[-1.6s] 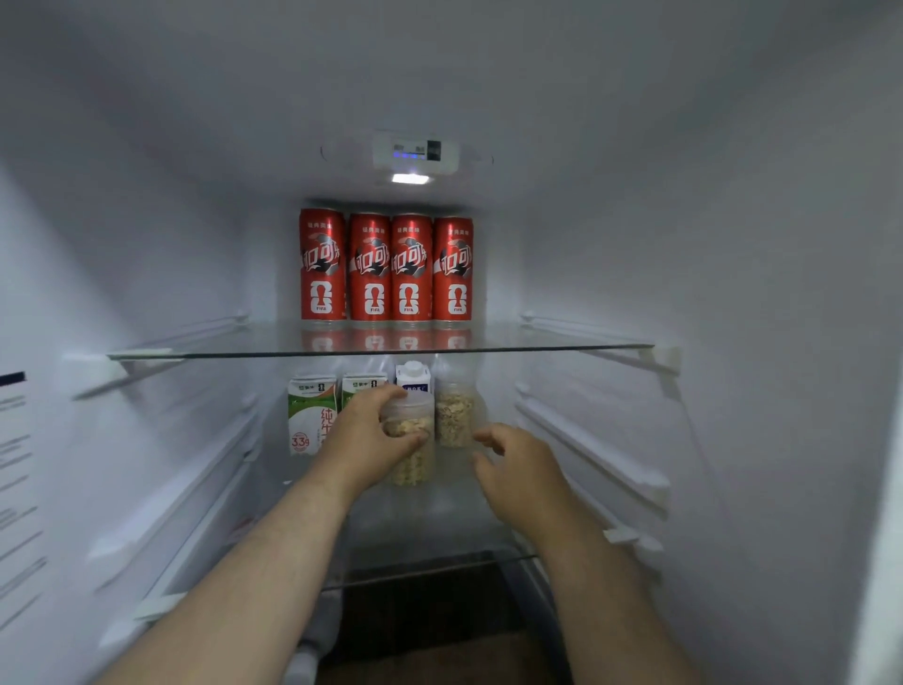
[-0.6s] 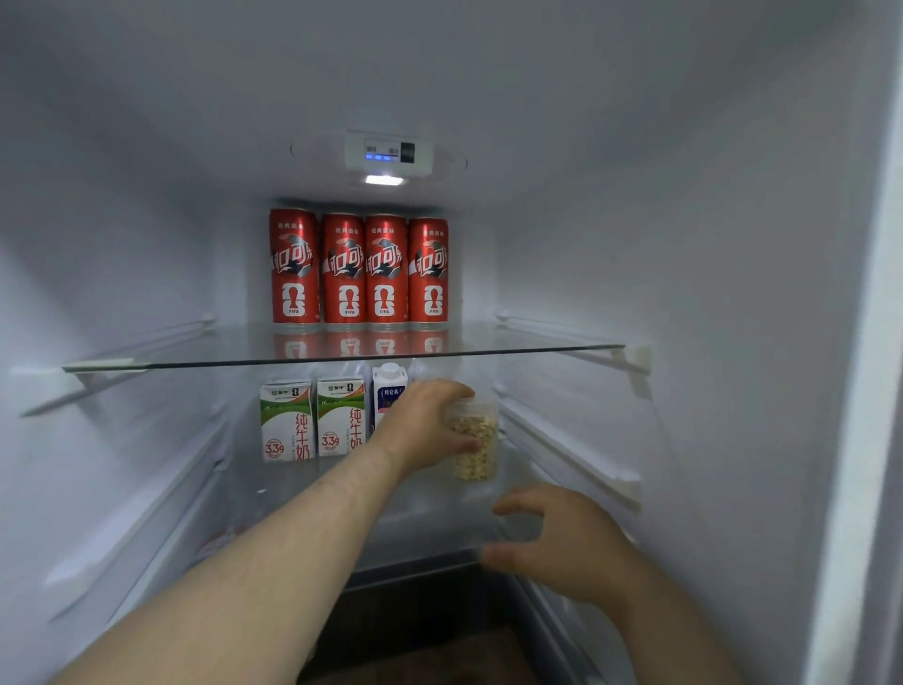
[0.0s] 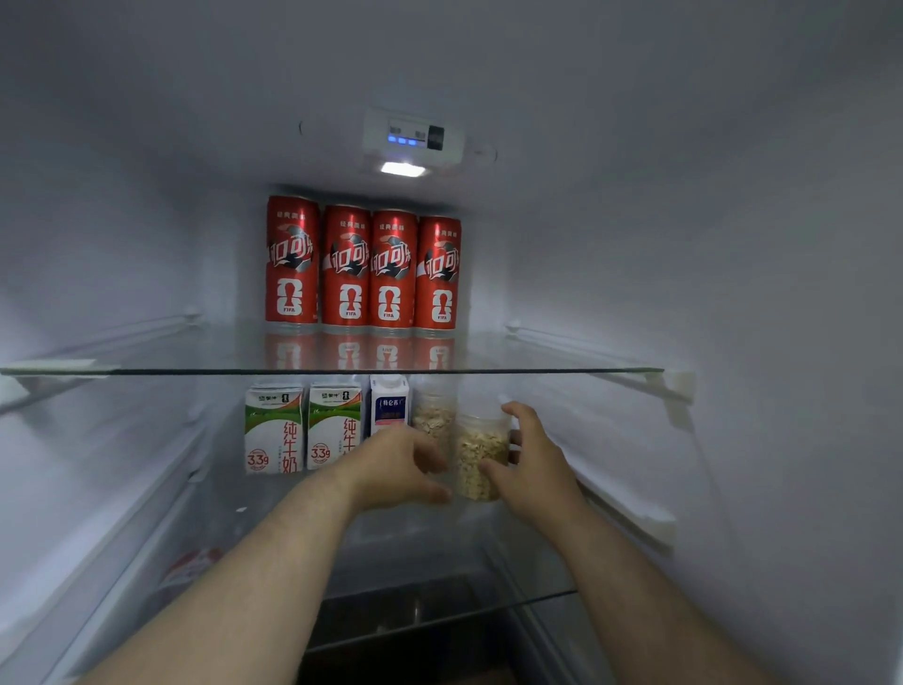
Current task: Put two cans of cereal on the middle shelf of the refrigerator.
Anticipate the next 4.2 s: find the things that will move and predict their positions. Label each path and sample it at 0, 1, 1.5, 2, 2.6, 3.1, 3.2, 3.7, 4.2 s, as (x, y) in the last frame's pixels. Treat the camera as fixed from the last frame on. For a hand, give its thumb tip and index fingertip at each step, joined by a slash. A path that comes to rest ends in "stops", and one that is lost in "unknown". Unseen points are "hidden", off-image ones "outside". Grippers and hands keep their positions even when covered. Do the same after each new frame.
clear jar of cereal: (481, 458) (474, 429) stops
left hand: (453, 494)/(454, 462) (450, 528)/(447, 497) (449, 530)/(448, 499) (452, 526)/(449, 497) (434, 532)/(420, 495) outside/(397, 631) outside outside unknown
right hand: (482, 461)/(499, 400) (485, 427)/(484, 382) (478, 430)/(487, 376) (477, 432)/(493, 389) (495, 528)/(494, 516) (560, 667)/(529, 577) outside/(548, 590) outside/(812, 679) unknown

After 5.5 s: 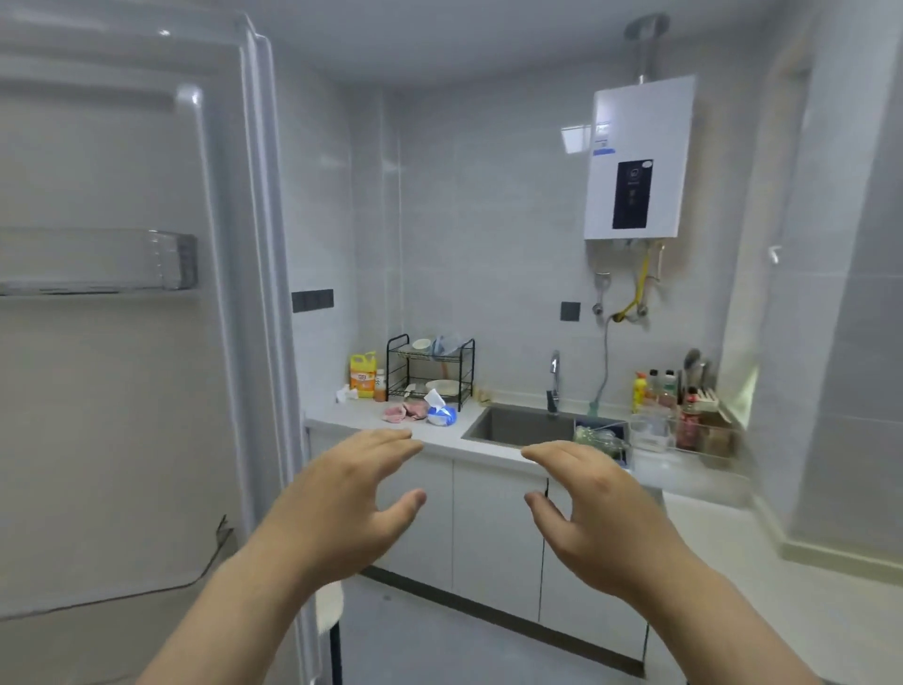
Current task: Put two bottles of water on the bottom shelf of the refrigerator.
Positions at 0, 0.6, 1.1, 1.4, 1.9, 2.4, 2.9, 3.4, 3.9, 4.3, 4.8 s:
left hand: (429, 485)/(430, 419) (699, 496)/(702, 437) (883, 592)/outside outside unknown
right hand: (526, 492)/(516, 443) outside/(889, 486) outside unknown

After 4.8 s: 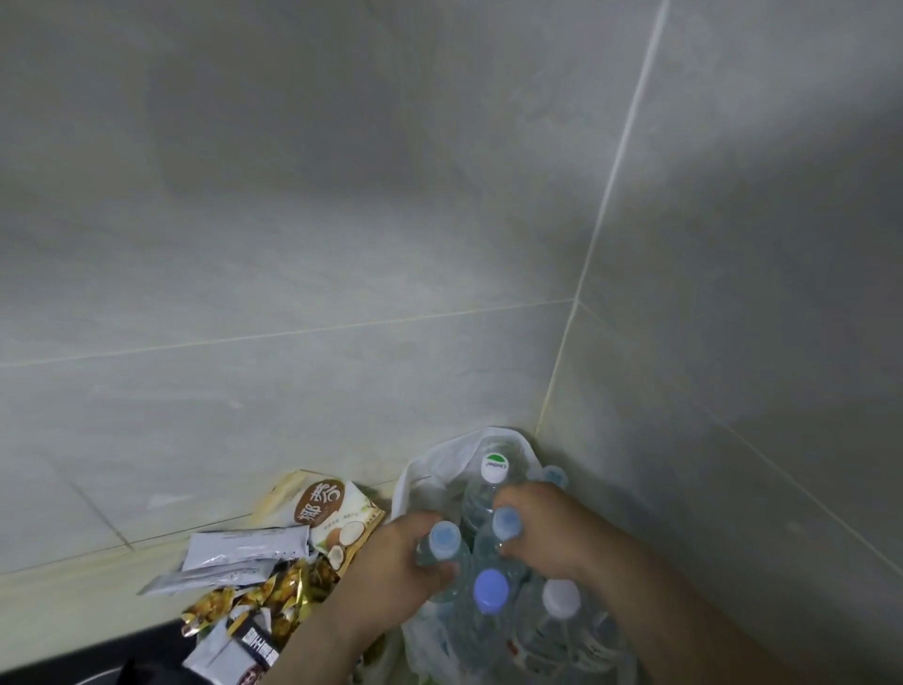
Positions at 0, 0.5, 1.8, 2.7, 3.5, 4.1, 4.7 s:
water bottle with light blue cap: (442, 568) (433, 561) outside hidden hidden hidden hidden
water bottle with light blue cap: (498, 548) (510, 533) outside hidden hidden hidden hidden
left hand: (459, 569)/(473, 536) (441, 535)/(449, 517) outside unknown
right hand: (496, 551)/(506, 532) (515, 510)/(503, 471) outside unknown

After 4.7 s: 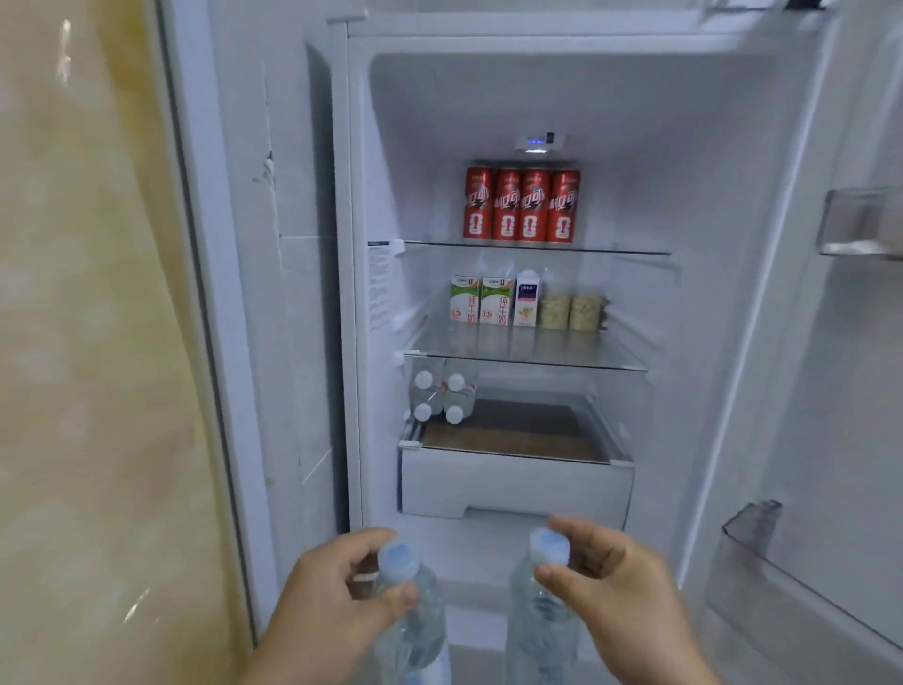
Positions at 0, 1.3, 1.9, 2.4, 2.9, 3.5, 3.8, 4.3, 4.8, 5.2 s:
water bottle with light blue cap: (411, 631) (489, 462) (485, 457) (494, 403) (498, 418) (498, 427) (494, 418) (488, 405) (488, 395) (491, 395)
water bottle with light blue cap: (543, 624) (581, 502) (573, 477) (581, 469) stops
left hand: (421, 610)/(416, 559) (492, 435)/(501, 405) (487, 426)/(494, 399) (487, 385)/(487, 359) (497, 421)/(500, 388) (483, 460)/(485, 444) (468, 445)/(459, 440) stops
right hand: (535, 585)/(547, 539) (577, 442)/(584, 431) (551, 430)/(560, 421) (500, 424)/(506, 395) (525, 411)/(508, 407) (492, 427)/(496, 412) (498, 413)/(504, 401) (486, 399)/(486, 393) (488, 387)/(487, 382) (496, 389)/(491, 383)

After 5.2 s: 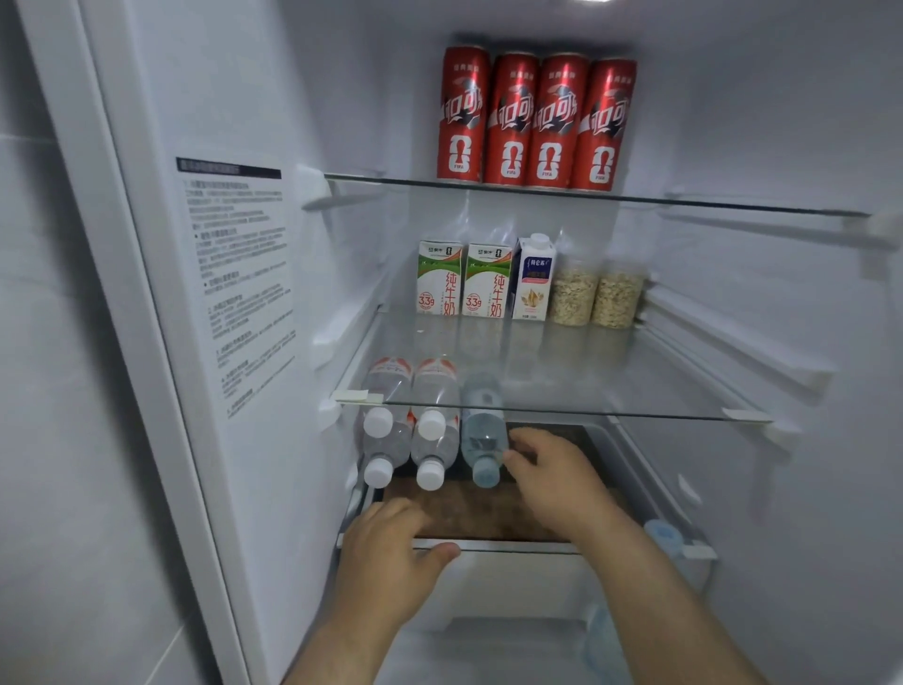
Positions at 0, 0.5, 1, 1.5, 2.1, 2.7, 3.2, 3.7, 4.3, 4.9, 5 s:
water bottle with light blue cap: (642, 586) (636, 617) (602, 604) (603, 536) (630, 521) (576, 497) (543, 470) (531, 451) (526, 432) (544, 433) (541, 433)
left hand: (462, 548)/(439, 527) (454, 551)/(439, 532) (537, 611)/(536, 571) (586, 614)/(573, 513) (606, 538)/(604, 475) (497, 547)/(485, 554) (493, 554)/(473, 529) (496, 552)/(474, 529) (498, 550)/(481, 517) stops
right hand: (504, 447)/(494, 433) (648, 539)/(645, 539) (624, 552)/(634, 516) (675, 499)/(690, 470) (676, 540)/(708, 509) (699, 582)/(706, 554) (546, 492)/(557, 458) (535, 461)/(539, 434) (533, 443)/(533, 423) (547, 474)/(550, 454) (544, 469)/(551, 443)

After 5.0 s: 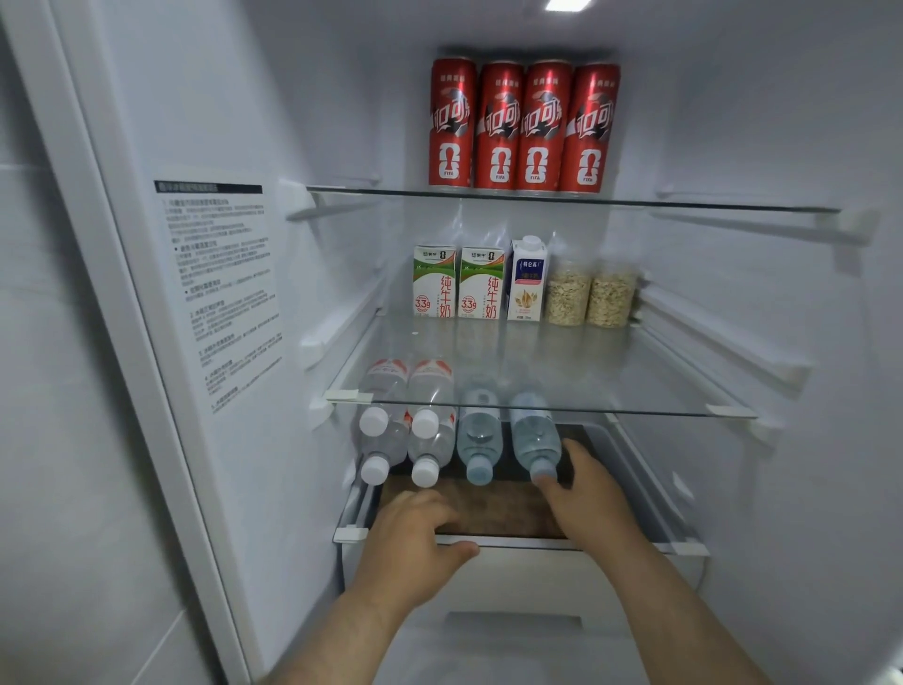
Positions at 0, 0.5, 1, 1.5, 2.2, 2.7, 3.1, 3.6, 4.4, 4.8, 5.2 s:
left hand: (486, 542)/(470, 517) (485, 540)/(469, 513) (485, 541)/(468, 518) (480, 561)/(475, 527) outside/(453, 662) outside unknown
right hand: (534, 466)/(542, 441) (519, 466)/(528, 434) (553, 525)/(553, 505) (566, 575)/(560, 529) outside/(643, 641) outside unknown

